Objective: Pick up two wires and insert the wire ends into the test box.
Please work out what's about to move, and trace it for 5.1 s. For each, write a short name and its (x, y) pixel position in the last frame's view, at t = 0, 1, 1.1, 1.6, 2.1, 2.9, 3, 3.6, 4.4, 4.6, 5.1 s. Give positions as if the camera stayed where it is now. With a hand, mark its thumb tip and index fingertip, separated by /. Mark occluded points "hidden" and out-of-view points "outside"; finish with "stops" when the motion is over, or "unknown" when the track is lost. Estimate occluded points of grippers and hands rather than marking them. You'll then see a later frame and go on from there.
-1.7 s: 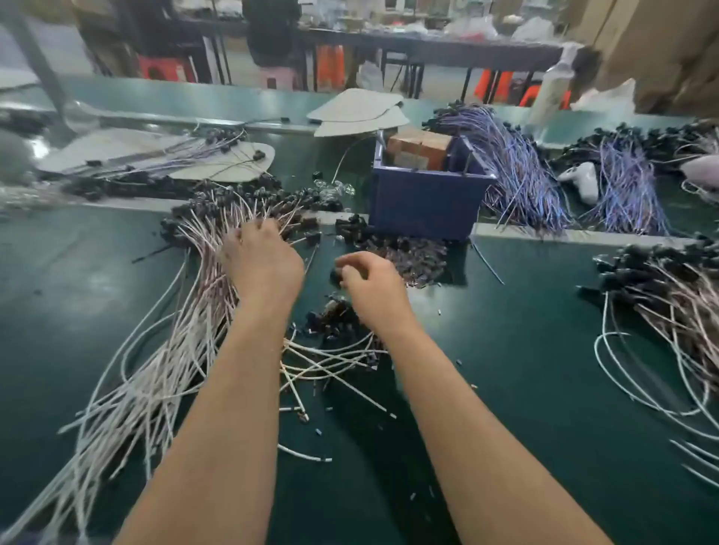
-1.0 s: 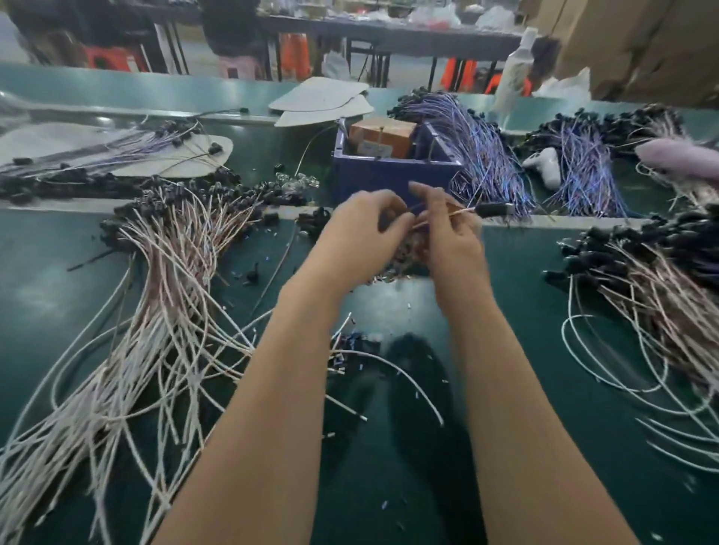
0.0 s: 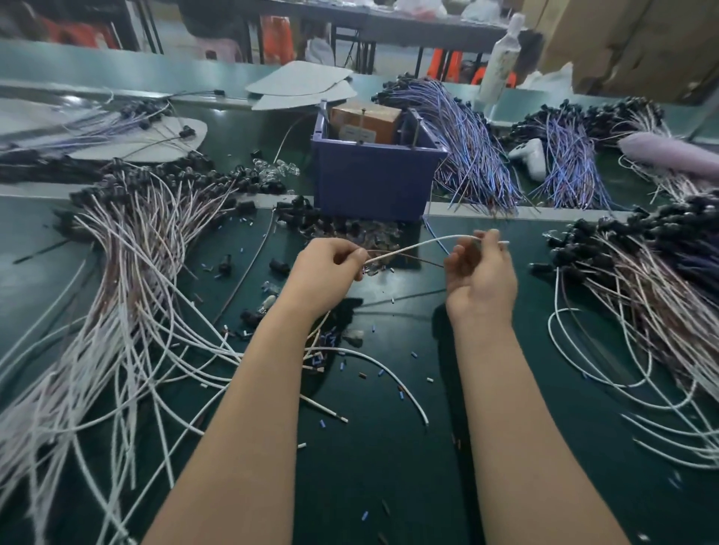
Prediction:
white and brown wire with black socket: (433, 240) (474, 210) (476, 205) (483, 219) (481, 216) (397, 246) (392, 259) (390, 273) (398, 247) (397, 243) (397, 238)
left hand: (360, 248)/(369, 267) (381, 246)/(393, 252) (381, 245)/(392, 253) (352, 238)/(358, 266) (409, 238)/(417, 253) (330, 191)/(350, 207) (337, 189)/(356, 202) (366, 212)/(376, 216) (353, 187)/(360, 182) (357, 184)/(361, 183) (324, 159)/(328, 131)
right hand: (488, 230)/(476, 235) (385, 242)/(380, 253) (387, 242)/(382, 249) (414, 236)/(411, 240) (405, 224)/(399, 224) (387, 204)/(381, 199) (368, 221)/(361, 220) (369, 227)/(362, 231) (420, 209)/(431, 173) (413, 209)/(420, 178) (405, 208)/(398, 196)

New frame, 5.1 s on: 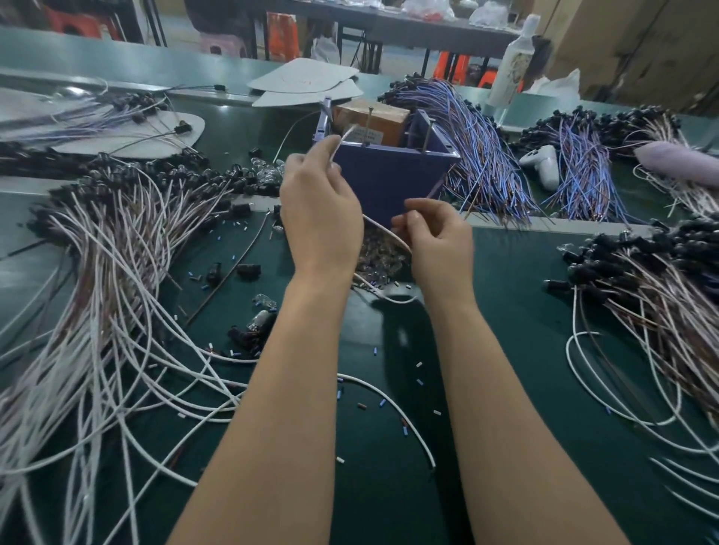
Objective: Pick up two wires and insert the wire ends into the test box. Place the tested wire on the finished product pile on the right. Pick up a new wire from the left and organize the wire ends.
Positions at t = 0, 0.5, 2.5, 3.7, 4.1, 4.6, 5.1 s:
white and brown wire with black socket: (402, 249) (392, 240) (417, 231) (427, 236) (423, 156) outside (710, 302)
left hand: (325, 160)/(330, 130) (339, 199)/(333, 159) (362, 165)/(367, 142) (330, 263)/(334, 279) (410, 94)/(429, 118) outside (688, 262)/(687, 289)
right hand: (412, 217)/(405, 203) (413, 203)/(422, 178) (451, 190)/(458, 184) (361, 272)/(366, 261) (433, 165)/(428, 169) outside outside

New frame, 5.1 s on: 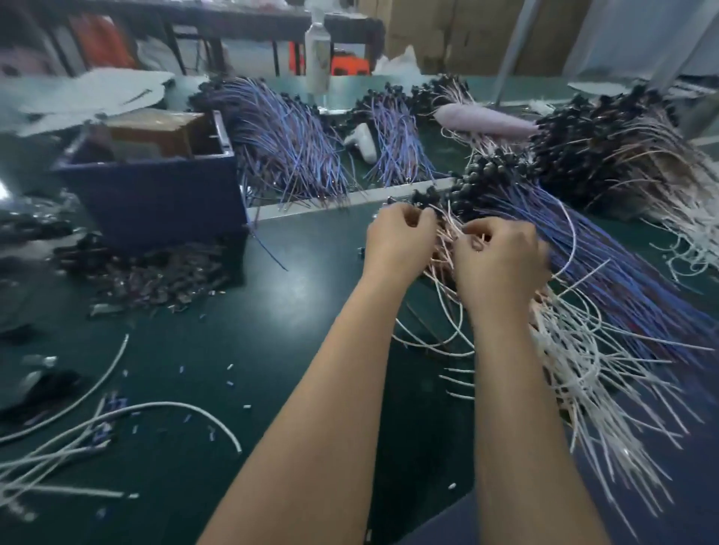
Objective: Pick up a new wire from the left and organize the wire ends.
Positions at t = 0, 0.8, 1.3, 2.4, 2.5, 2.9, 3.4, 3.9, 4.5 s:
white and brown wire with black socket: hidden hidden hidden (88, 199) (99, 212) (140, 264) (87, 306) (36, 320) (2, 351)
white and brown wire with black socket: hidden hidden hidden (36, 214) (63, 226) (107, 278) (127, 309) (185, 442) (185, 442)
left hand: (427, 209)/(433, 230) outside outside (34, 226)/(53, 206) (52, 238)/(63, 217) (28, 249)/(57, 250) outside (205, 267)/(208, 268) (147, 235)/(166, 245)
right hand: (471, 234)/(467, 223) outside outside (173, 187)/(168, 189) (192, 196)/(182, 191) (232, 240)/(231, 255) (273, 236)/(280, 228) (239, 236)/(250, 239) (181, 268)/(183, 269)

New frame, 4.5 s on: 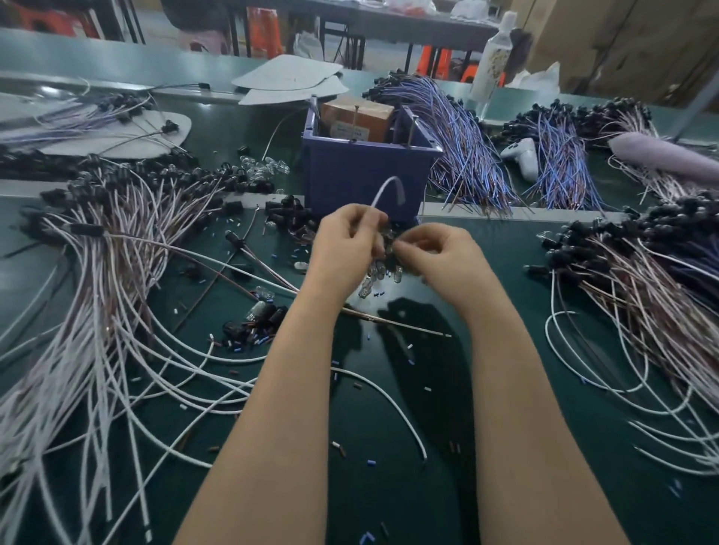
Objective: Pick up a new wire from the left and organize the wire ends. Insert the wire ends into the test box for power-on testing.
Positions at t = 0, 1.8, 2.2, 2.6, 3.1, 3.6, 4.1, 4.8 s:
white and brown wire with black socket: (253, 276) (409, 326) (409, 387) (381, 397) (382, 396) (384, 396) (387, 399) (390, 399)
left hand: (373, 209)/(385, 221) (339, 148)/(365, 138) (370, 263)/(378, 282) (372, 218)/(391, 242) (332, 211)/(346, 224) (371, 223)/(383, 238) (375, 233)/(387, 249) (367, 235)/(379, 250)
right hand: (389, 245)/(391, 246) (437, 102)/(423, 135) (389, 222)/(378, 245) (348, 253)/(360, 280) (400, 214)/(379, 230) (387, 221)/(385, 216) (402, 222)/(387, 226) (387, 223)/(383, 229)

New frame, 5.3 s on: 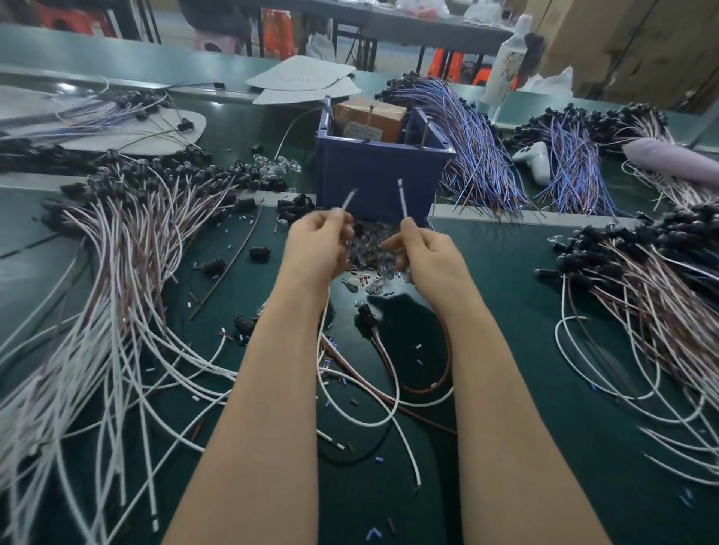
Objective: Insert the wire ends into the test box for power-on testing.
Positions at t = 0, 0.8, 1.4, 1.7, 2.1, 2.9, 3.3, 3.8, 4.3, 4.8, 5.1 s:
white and brown wire with black socket: (397, 396) (394, 397) (391, 383) (400, 366) (400, 365) (394, 363) (374, 363) stops
left hand: (342, 215)/(354, 223) (309, 197)/(313, 203) (312, 187)/(327, 198) (344, 161)/(358, 180) (356, 154)/(369, 176) (390, 142)/(400, 157) (376, 189)/(378, 201) (339, 176)/(356, 197) (357, 188)/(371, 207) (372, 176)/(384, 199) (377, 174)/(388, 196)
right hand: (401, 219)/(382, 250) (378, 247)/(369, 280) (438, 215)/(436, 211) (436, 180)/(439, 167) (435, 183)/(432, 170) (371, 177)/(362, 177) (374, 183)/(368, 190) (443, 168)/(441, 154) (424, 181)/(419, 164) (430, 181)/(426, 164) (422, 180)/(418, 163)

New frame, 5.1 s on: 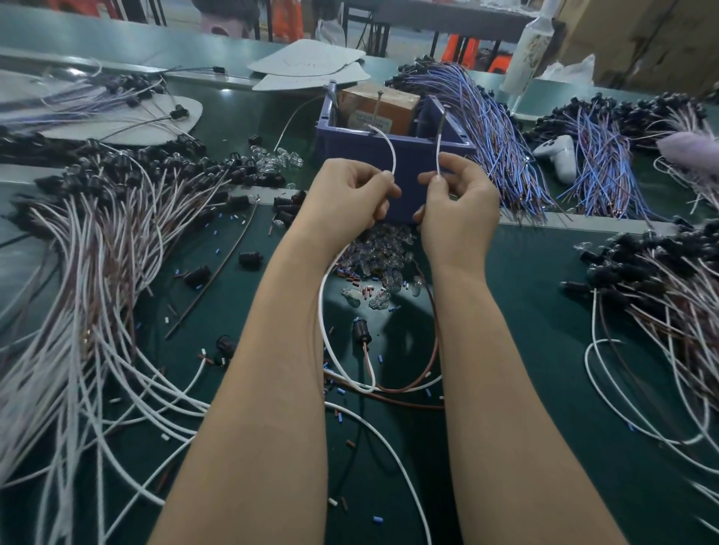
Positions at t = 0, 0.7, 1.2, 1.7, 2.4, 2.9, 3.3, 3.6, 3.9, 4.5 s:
left hand: (385, 173)/(397, 198) (387, 172)/(401, 197) (387, 173)/(401, 197) (375, 177)/(387, 201) (378, 175)/(390, 202) (386, 178)/(397, 202) (386, 178)/(397, 203) (387, 179)/(397, 204) (387, 180)/(397, 206) (311, 216)/(312, 204)
right hand: (437, 180)/(432, 160) (437, 182)/(431, 161) (437, 181)/(431, 160) (437, 179)/(432, 160) (442, 181)/(437, 158) (444, 182)/(438, 159) (446, 183)/(440, 161) (438, 182)/(434, 162) (440, 182)/(434, 161) (340, 327)/(370, 319)

